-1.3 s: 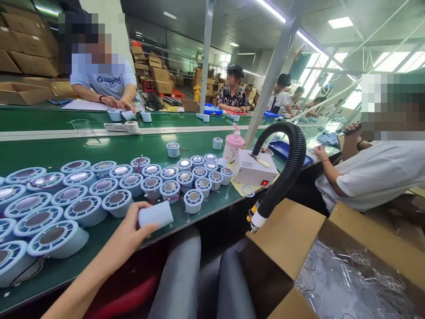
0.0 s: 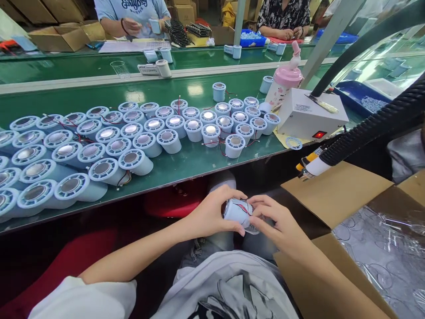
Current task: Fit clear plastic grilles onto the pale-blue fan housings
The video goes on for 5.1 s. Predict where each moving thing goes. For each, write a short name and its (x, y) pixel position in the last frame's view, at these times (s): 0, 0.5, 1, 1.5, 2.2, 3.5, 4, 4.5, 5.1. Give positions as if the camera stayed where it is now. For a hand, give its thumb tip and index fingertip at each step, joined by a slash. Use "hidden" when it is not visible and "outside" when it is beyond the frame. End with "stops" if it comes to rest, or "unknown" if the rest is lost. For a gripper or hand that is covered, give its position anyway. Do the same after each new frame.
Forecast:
pale-blue fan housing: (238, 214) (242, 211) (249, 218) (251, 220) (251, 222) hidden (201, 72) (214, 85) (214, 85)
pale-blue fan housing: (234, 145) (234, 145) (234, 145) (234, 145) (234, 145) (234, 145) (234, 145) (232, 155) (235, 210)
clear plastic grille: (252, 222) (252, 214) (258, 219) (261, 221) (262, 223) hidden hidden (214, 89) (214, 89)
clear plastic grille: hidden hidden hidden hidden hidden hidden hidden (337, 220) (256, 210)
left hand: (248, 235)/(249, 205) (246, 228)/(247, 195) (246, 245)/(255, 197) (246, 246)/(257, 201) (246, 247)/(259, 208) unknown
right hand: (252, 219)/(252, 230) (257, 225)/(252, 210) (262, 233)/(258, 209) (265, 223)/(259, 208) (265, 203)/(256, 227) (375, 229)/(373, 227) unknown

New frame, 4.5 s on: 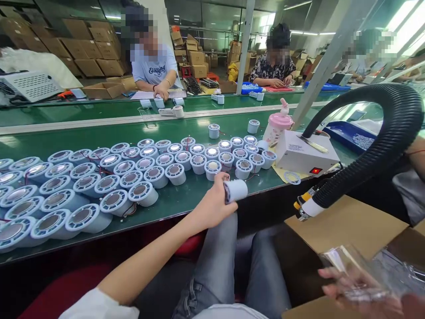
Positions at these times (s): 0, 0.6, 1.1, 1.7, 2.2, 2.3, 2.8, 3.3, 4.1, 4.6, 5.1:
pale-blue fan housing: (235, 191) (237, 251) (249, 250) (252, 261) (254, 262) (253, 261) (246, 255) (63, 179) (68, 178) stops
pale-blue fan housing: (212, 169) (212, 169) (212, 169) (212, 169) (212, 169) (212, 169) (212, 169) (212, 169) (217, 183) (233, 248) (244, 252)
clear plastic grille: (352, 273) (261, 252) (258, 252) (261, 263) (264, 265) (264, 264) (268, 260) (299, 244) (276, 247) (255, 254) (254, 255)
left hand: (238, 202)/(230, 179) (247, 252)/(248, 247) (252, 277)/(256, 233) (248, 296)/(260, 238) (249, 298)/(261, 240) (249, 296)/(260, 240) (241, 280)/(245, 235) (82, 177)/(62, 171) (221, 192)/(219, 179) (245, 255)/(246, 237) (247, 278)/(253, 235)
right hand: (382, 273)/(332, 287) (257, 262)/(253, 261) (265, 249)/(266, 254) (265, 279)/(261, 251) (269, 256)/(263, 248) (268, 252)/(263, 247) (280, 264)/(275, 244) (317, 244)/(308, 238) (280, 252)/(275, 253) (252, 263)/(248, 261) (260, 254)/(260, 256)

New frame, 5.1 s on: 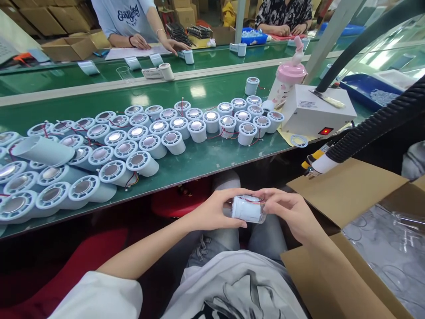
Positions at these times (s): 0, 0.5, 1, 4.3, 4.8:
pale-blue fan housing: (246, 209) (249, 215) (250, 218) (214, 87) (214, 87)
pale-blue fan housing: (197, 130) (197, 130) (197, 130) (206, 155) (234, 200)
clear plastic grille: (256, 211) (260, 216) (261, 219) (218, 88) (218, 88)
left hand: (250, 230)/(255, 195) (249, 240)/(257, 195) (247, 246)/(258, 199) (210, 164)/(203, 148) (236, 184)/(240, 189)
right hand: (262, 210)/(262, 212) (261, 232)/(260, 206) (266, 223)/(260, 204) unknown

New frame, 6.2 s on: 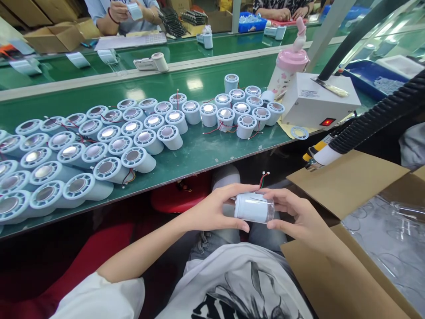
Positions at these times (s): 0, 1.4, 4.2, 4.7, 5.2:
pale-blue fan housing: (252, 208) (253, 212) (227, 77) stops
pale-blue fan housing: (170, 136) (170, 136) (187, 160) (214, 178) (226, 194)
clear plastic grille: (263, 209) (266, 214) (227, 81) stops
left hand: (251, 234)/(261, 187) (248, 237)/(263, 196) (194, 165)/(184, 158) (220, 155)/(225, 170) unknown
right hand: (265, 223)/(263, 200) (264, 192)/(257, 222) unknown

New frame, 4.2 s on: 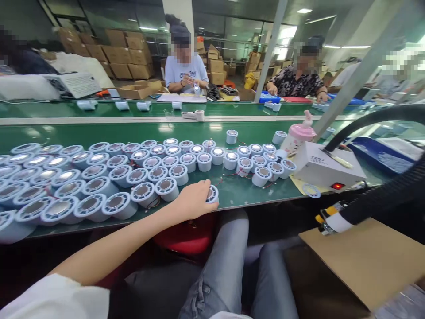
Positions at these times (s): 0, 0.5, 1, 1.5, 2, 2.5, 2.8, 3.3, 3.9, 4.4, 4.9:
pale-blue fan housing: (211, 195) (255, 219) (264, 238) (275, 261) (266, 248) (274, 255) (272, 254) (275, 260) (276, 262) (278, 263) (275, 257)
clear plastic grille: hidden hidden hidden (300, 255) (283, 258) (283, 260) (281, 258) (283, 265) (284, 266) (287, 268) (284, 262)
left hand: (219, 202)/(210, 194) (246, 199)/(246, 214) unknown

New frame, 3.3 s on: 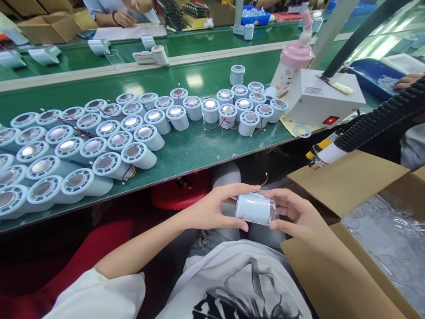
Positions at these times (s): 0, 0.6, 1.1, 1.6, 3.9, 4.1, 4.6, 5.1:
pale-blue fan housing: (254, 208) (255, 210) (257, 211) (254, 205) (212, 65) stops
pale-blue fan housing: (177, 117) (177, 117) (177, 117) (177, 117) (190, 146) (221, 184) (237, 200) (242, 200)
clear plastic grille: (264, 209) (265, 211) (268, 213) (265, 208) (212, 70) stops
left hand: (249, 234)/(262, 188) (248, 236)/(263, 192) (248, 238)/(266, 196) (253, 226)/(257, 187) (203, 153)/(192, 146) (225, 169)/(225, 176) (249, 206)/(249, 192) (250, 227)/(252, 188)
right hand: (267, 221)/(264, 198) (270, 202)/(263, 199) (270, 192)/(259, 219) (267, 219)/(262, 205) unknown

